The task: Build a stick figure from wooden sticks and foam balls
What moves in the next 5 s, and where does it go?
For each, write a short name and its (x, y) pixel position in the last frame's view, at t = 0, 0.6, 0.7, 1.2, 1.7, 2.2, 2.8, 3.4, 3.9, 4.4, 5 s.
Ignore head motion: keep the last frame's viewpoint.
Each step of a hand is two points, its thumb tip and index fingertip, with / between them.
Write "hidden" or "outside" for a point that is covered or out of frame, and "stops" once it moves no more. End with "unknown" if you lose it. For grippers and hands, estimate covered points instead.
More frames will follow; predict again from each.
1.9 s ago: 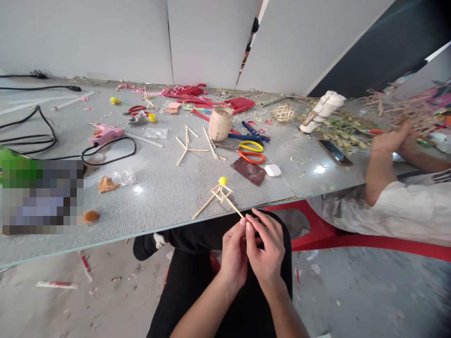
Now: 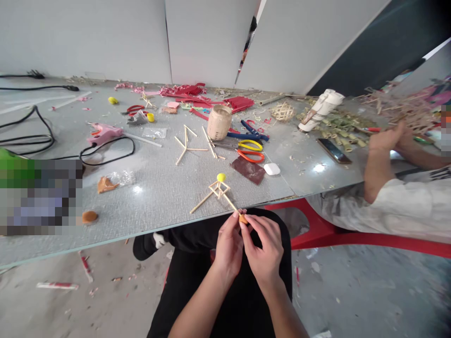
orange foam ball: (89, 217) (89, 217) (89, 217) (89, 217) (89, 217) (89, 217) (89, 217) (87, 215) (168, 237) (181, 228) (187, 234)
left hand: (237, 212)/(243, 211) (237, 215)/(246, 216) (238, 215)/(246, 216) (238, 217)/(245, 215) (241, 217)/(246, 215) (241, 216)/(247, 214) (237, 223)/(247, 222) (93, 214)/(80, 204) (173, 241)/(171, 231) (184, 234)/(182, 221) (191, 238)/(187, 227)
right hand: (245, 224)/(245, 216) (245, 223)/(246, 213) (245, 222)/(244, 213) (243, 221)/(239, 213) (243, 220)/(239, 214) (244, 217)/(244, 211) (270, 233)/(269, 220) (281, 239)/(280, 229) (249, 219)/(238, 215) (196, 210)/(183, 219) (198, 224)/(192, 230)

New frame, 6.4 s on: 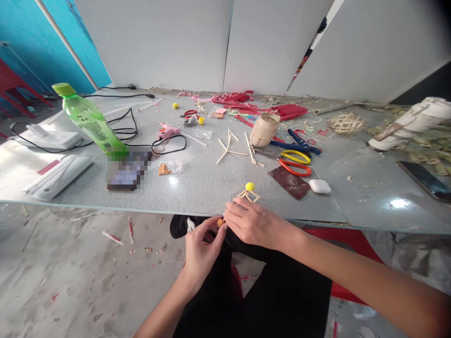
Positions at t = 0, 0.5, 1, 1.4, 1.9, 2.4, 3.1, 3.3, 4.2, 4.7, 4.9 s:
wooden stick figure with yellow head: (248, 196) (246, 196) (245, 196) (246, 195) (248, 196) (247, 196) (249, 198) (249, 198) (250, 188) (220, 141) (223, 140)
orange foam ball: hidden hidden hidden hidden hidden hidden (276, 230) (276, 230) (292, 216) hidden hidden
orange foam ball: (221, 223) (219, 225) (220, 223) (220, 224) (222, 223) (220, 223) (220, 222) (219, 223) (222, 221) (185, 156) (189, 156)
wooden stick: hidden hidden hidden hidden hidden hidden (263, 214) (263, 214) (271, 204) hidden hidden
left hand: (223, 225)/(222, 219) (219, 219)/(226, 226) (224, 219)/(228, 224) (224, 233)/(214, 217) (222, 228)/(223, 219) (224, 224)/(221, 217) (218, 230)/(214, 217) (211, 250)/(213, 257) (222, 264)/(219, 277) (238, 201)/(233, 203) (232, 188)/(225, 190)
right hand: (228, 220)/(228, 218) (228, 221)/(230, 220) (228, 222)/(229, 220) (229, 220)/(229, 219) (229, 220)/(229, 218) (229, 220)/(229, 219) (278, 196)/(268, 185) (281, 188)/(275, 182) (243, 189)/(240, 176) (218, 145)/(221, 133) (220, 145)/(224, 134)

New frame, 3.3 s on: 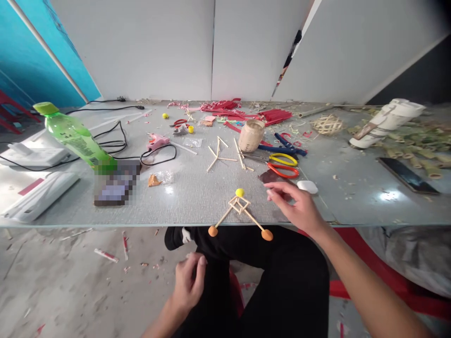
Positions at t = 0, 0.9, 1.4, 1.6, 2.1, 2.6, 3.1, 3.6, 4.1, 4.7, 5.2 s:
wooden stick figure with yellow head: (239, 205) (239, 195) (207, 150) (210, 149) (213, 149) (208, 156) (180, 142) (176, 140) (218, 177) (218, 182) (218, 183)
orange foam ball: (267, 235) (281, 219) hidden hidden hidden hidden hidden hidden (236, 210) hidden hidden
orange foam ball: (213, 231) (216, 229) (175, 166) (179, 165) (185, 164) (185, 174) (154, 168) (154, 168) (187, 203) stops
wooden stick: (254, 220) (260, 209) hidden hidden hidden hidden hidden hidden (226, 189) (231, 195) (231, 195)
left hand: (206, 261)/(208, 268) (219, 275)/(216, 289) (228, 209)/(223, 210) (223, 195)/(216, 197) (203, 159)/(203, 160) (208, 159)/(211, 165) (192, 143)/(187, 156) (187, 140)/(181, 153) (217, 174)/(218, 176) (219, 179)/(219, 179) (218, 180)/(218, 180)
right hand: (269, 193)/(264, 187) (234, 196)/(230, 182) (206, 154)/(209, 141) (209, 153)/(212, 142) (211, 153)/(214, 143) (206, 163)/(208, 152) (212, 158)/(208, 153) (207, 159)/(200, 160) (230, 196)/(229, 191) (233, 197)/(234, 200) (230, 196)/(232, 200)

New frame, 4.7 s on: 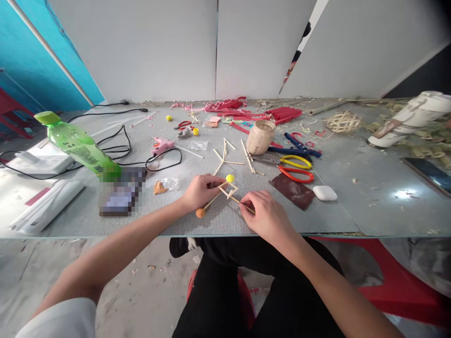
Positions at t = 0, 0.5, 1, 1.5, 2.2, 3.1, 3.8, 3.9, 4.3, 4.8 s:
orange foam ball: (200, 213) (198, 211) (201, 218) (207, 220) (208, 219) (208, 221) (208, 220) stops
wooden stick: (241, 204) (241, 204) (241, 204) (243, 207) (243, 207) (242, 206) (253, 197) (251, 197) (250, 197) (253, 192)
right hand: (243, 205)/(244, 208) (239, 203)/(242, 209) (241, 203)/(243, 209) (239, 203)/(242, 209) (239, 203)/(241, 207) (240, 202)/(242, 208) (253, 199)/(255, 204) (254, 199)/(256, 203) (254, 200)/(256, 204) (258, 198)/(258, 197)

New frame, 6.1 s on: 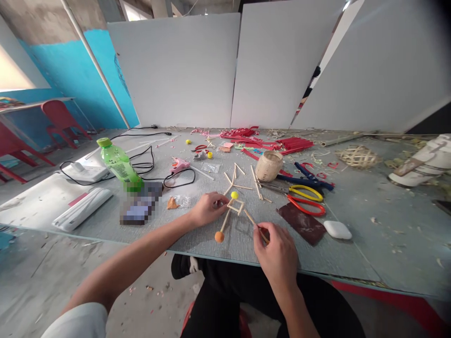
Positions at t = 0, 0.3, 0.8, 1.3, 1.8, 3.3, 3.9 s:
wooden stick figure with yellow head: (235, 206) (233, 201) (232, 199) (230, 196) (236, 206) (237, 210) (237, 218)
orange foam ball: hidden hidden hidden (282, 229) (260, 249) (254, 253) (256, 258)
orange foam ball: (219, 237) (214, 227) (213, 220) (205, 213) (210, 228) (215, 240) (209, 251)
wooden stick: (254, 224) (247, 225) (243, 218) (257, 217) (245, 229) (241, 232) (245, 240)
left hand: (230, 205)/(230, 206) (232, 205)/(230, 207) (232, 204)/(230, 206) (233, 204)/(230, 207) (234, 213)/(230, 217) (234, 216)/(232, 216) (234, 219)/(234, 219)
right hand: (257, 227)/(257, 229) (250, 227)/(251, 233) (248, 225)/(243, 222) (279, 227)/(256, 215) (247, 233)/(244, 229) (242, 234)/(239, 231) (244, 238)/(240, 235)

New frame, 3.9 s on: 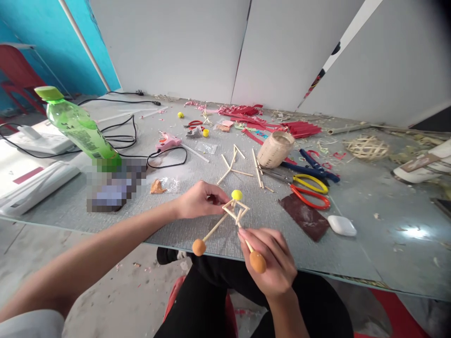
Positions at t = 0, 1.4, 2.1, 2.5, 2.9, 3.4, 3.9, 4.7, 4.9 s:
wooden stick figure with yellow head: (235, 209) (234, 216) (230, 213) (227, 206) (229, 205) (224, 185) (227, 192) (225, 202) (224, 202)
orange foam ball: (258, 262) (249, 273) (266, 261) (266, 242) (253, 244) (274, 230) (272, 227) (253, 240) (249, 239)
orange foam ball: (199, 247) (198, 253) (192, 239) (194, 237) (196, 236) (189, 211) (190, 223) (196, 238) (196, 237)
wooden stick: (245, 238) (241, 239) (249, 234) (249, 216) (244, 210) (246, 217) (249, 213) (241, 221) (238, 220)
left hand: (232, 210)/(231, 209) (230, 207)/(232, 211) (226, 202)/(230, 206) (226, 202)/(226, 204) (226, 203)/(226, 203) (223, 196)/(222, 197) (223, 202)/(223, 200) (222, 199)/(220, 198) (221, 197)/(220, 197)
right hand: (243, 234)/(240, 232) (241, 241)/(238, 240) (250, 239)/(241, 232) (254, 222)/(246, 221) (242, 212)/(248, 212) (231, 209)/(243, 222) (230, 204)/(246, 218) (227, 209)/(235, 216) (227, 206)/(233, 215)

